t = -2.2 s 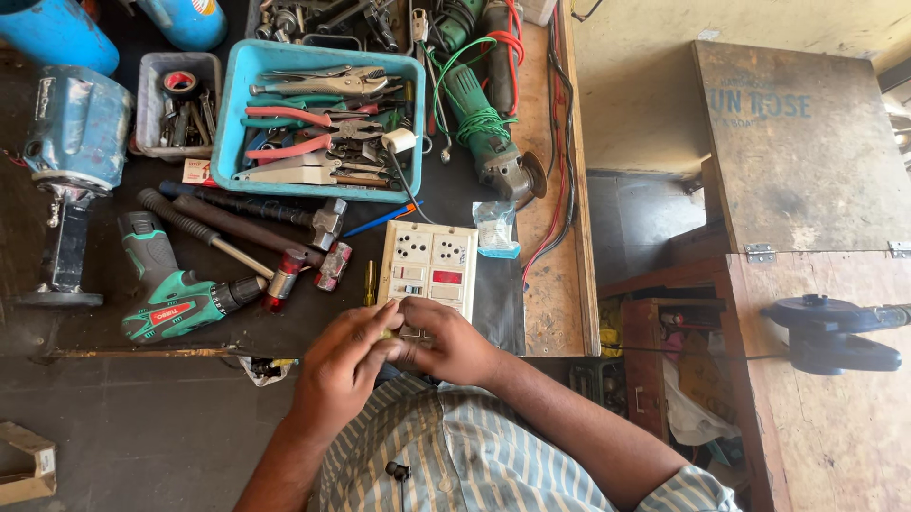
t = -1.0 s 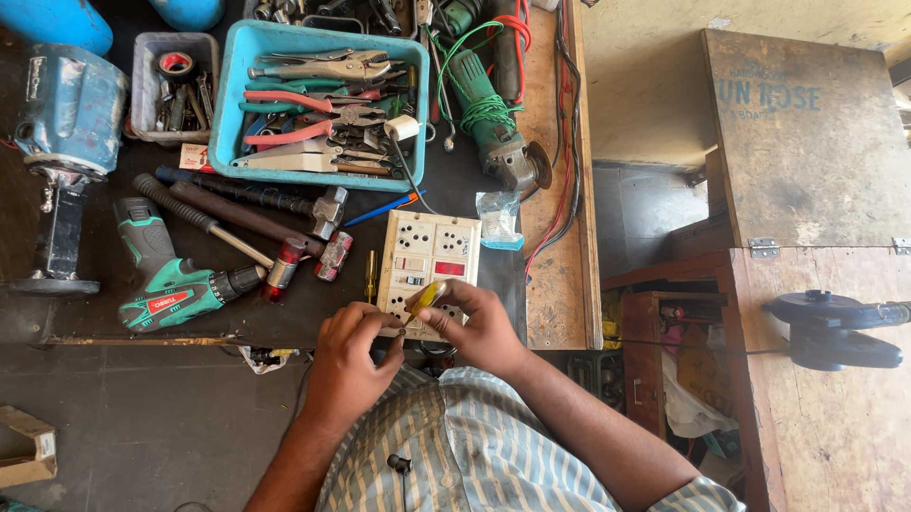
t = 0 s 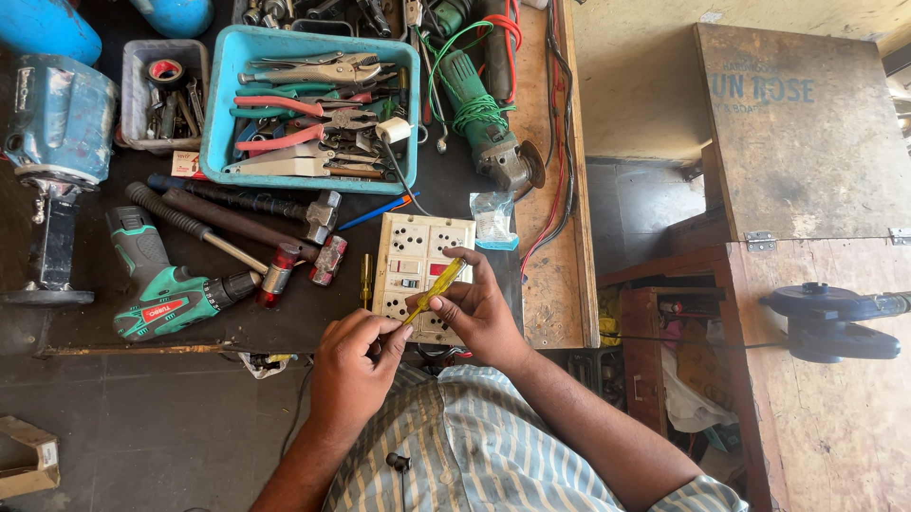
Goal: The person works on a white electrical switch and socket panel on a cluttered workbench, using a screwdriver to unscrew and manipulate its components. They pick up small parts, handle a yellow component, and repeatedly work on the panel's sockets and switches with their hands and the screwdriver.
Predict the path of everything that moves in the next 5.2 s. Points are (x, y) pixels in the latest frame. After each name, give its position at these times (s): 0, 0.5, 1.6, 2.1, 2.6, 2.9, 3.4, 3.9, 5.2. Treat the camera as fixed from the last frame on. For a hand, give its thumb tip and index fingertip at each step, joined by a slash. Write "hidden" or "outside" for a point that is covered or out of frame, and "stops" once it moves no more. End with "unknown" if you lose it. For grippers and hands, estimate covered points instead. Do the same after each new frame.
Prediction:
yellow-handled screwdriver: (434, 290) (444, 290) (446, 279) (446, 279) (444, 280) (445, 281) (447, 282) (506, 271) (453, 325)
left hand: (409, 330)/(398, 332) (387, 322)/(393, 321) (379, 343)/(387, 328) (385, 343)/(389, 329) (385, 348)/(388, 336) (385, 340)/(387, 328) (400, 346)/(389, 328) (396, 320)/(390, 317) (439, 345)/(442, 330)
right hand: (436, 299)/(447, 253) (455, 281)/(457, 250) (457, 268)/(463, 243) (455, 271)/(463, 244) (455, 272)/(463, 245) (456, 273)/(465, 245) (457, 278)/(468, 247) (506, 280)/(496, 249) (453, 341)/(459, 309)

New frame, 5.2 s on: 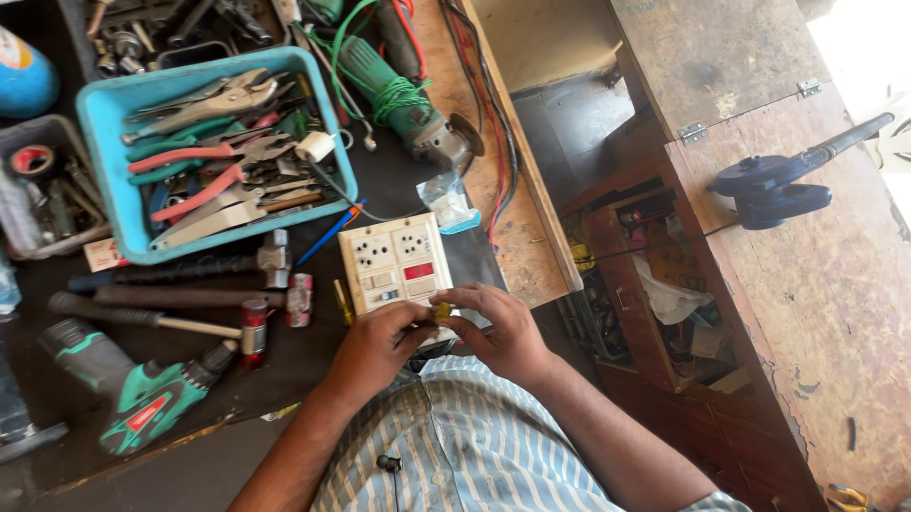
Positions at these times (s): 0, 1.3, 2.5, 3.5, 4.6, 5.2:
yellow-handled screwdriver: (441, 311) hidden (427, 313) (418, 322) (420, 317) (428, 312)
left hand: (434, 334)/(432, 318) (457, 338)/(467, 325) (424, 329)/(436, 291) (423, 338)/(429, 301) (442, 326)/(442, 291) (428, 329)/(435, 290)
right hand: (447, 327)/(443, 296) (463, 325)/(454, 309) (420, 328)/(410, 312) (422, 322)/(414, 317) (419, 323)/(410, 296) (420, 325)/(410, 303)

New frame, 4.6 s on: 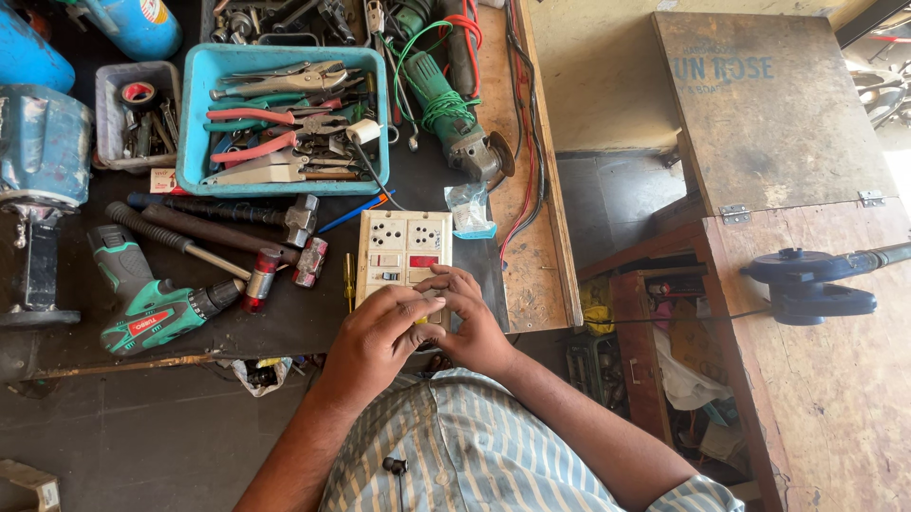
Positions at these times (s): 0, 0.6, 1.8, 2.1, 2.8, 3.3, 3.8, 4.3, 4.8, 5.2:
left hand: (438, 333)/(445, 297) (424, 331)/(439, 292) (433, 331)/(441, 285) (434, 332)/(441, 292) (431, 336)/(443, 301) (434, 334)/(433, 301) (441, 339)/(436, 298) (433, 338)/(431, 304) (428, 337)/(444, 302) (442, 343)/(427, 312)
right hand: (419, 331)/(418, 302) (420, 332)/(416, 307) (421, 334)/(422, 309) (427, 330)/(419, 313) (421, 331)/(419, 309) (423, 334)/(419, 311) (421, 339)/(422, 312) (418, 336)/(419, 318) (429, 331)/(421, 323) (431, 337)/(427, 327)

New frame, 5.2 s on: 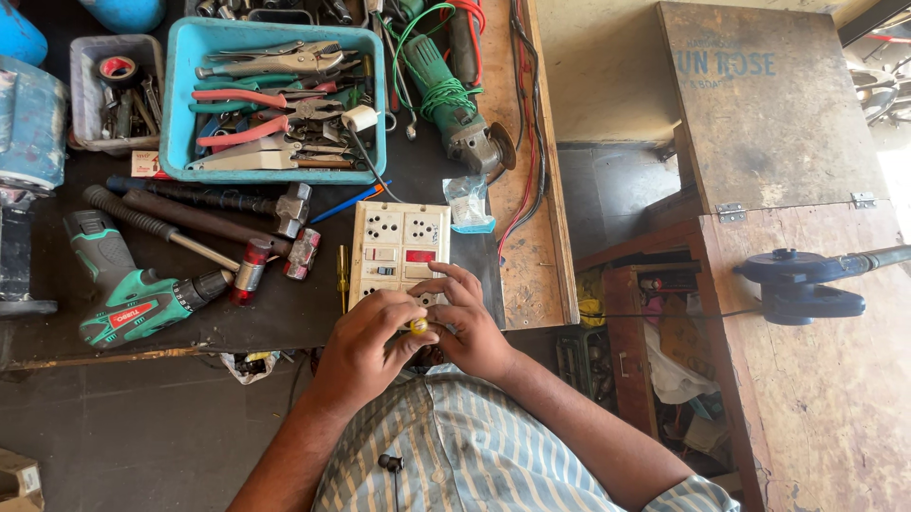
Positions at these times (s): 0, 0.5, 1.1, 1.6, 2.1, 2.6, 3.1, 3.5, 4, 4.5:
yellow-handled screwdriver: (419, 327) (403, 319) (376, 337) (395, 364) (410, 359) stops
left hand: (436, 338)/(422, 306) (435, 329)/(408, 304) (393, 338)/(372, 329) (401, 373)/(402, 340) (414, 371)/(415, 372) (413, 376)/(422, 384) (413, 373)/(411, 376) (413, 374)/(416, 378) (428, 374)/(425, 374) (413, 365)/(426, 381)

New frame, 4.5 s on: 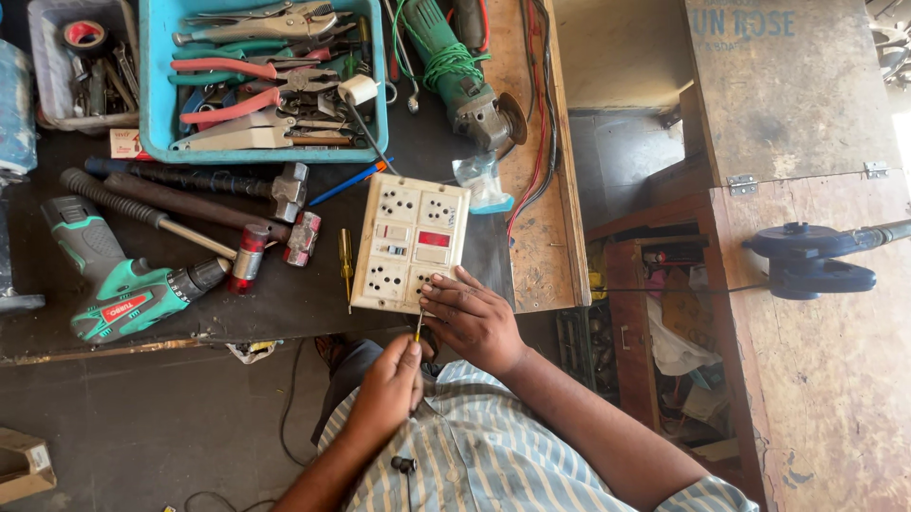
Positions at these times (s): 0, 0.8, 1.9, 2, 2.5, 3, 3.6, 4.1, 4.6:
yellow-handled screwdriver: (417, 336) (414, 328) (421, 310) (417, 310) (411, 328) (410, 322) (408, 324) (386, 335) (382, 308)
left hand: (417, 344)/(430, 359) (415, 337)/(414, 339) (417, 321)/(412, 351) (411, 315)/(413, 342) (406, 338)/(397, 344) (409, 331)/(405, 346) (407, 333)/(408, 348) (394, 336)/(395, 316) (385, 317)/(359, 280)
right hand: (427, 322)/(422, 303) (420, 319)/(420, 301) (420, 307)/(425, 295) (419, 309)/(424, 295) (425, 318)/(424, 298) (420, 317)/(420, 297) (420, 317)/(418, 297) (420, 319)/(424, 302) (418, 313)/(434, 284)

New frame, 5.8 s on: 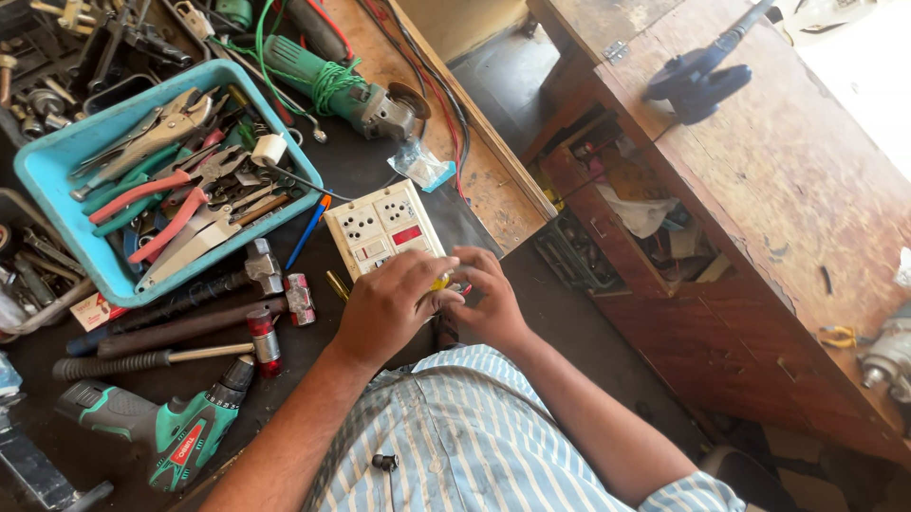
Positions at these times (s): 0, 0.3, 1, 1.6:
yellow-handled screwdriver: (440, 283) (443, 284) (422, 307) (424, 300)
left hand: (457, 296)/(452, 258) (436, 305)/(439, 263) (439, 310)/(421, 275) (439, 311)/(420, 275)
right hand: (442, 302)/(447, 281) (440, 297)/(433, 282) (441, 298)/(421, 298) (445, 292)/(426, 282)

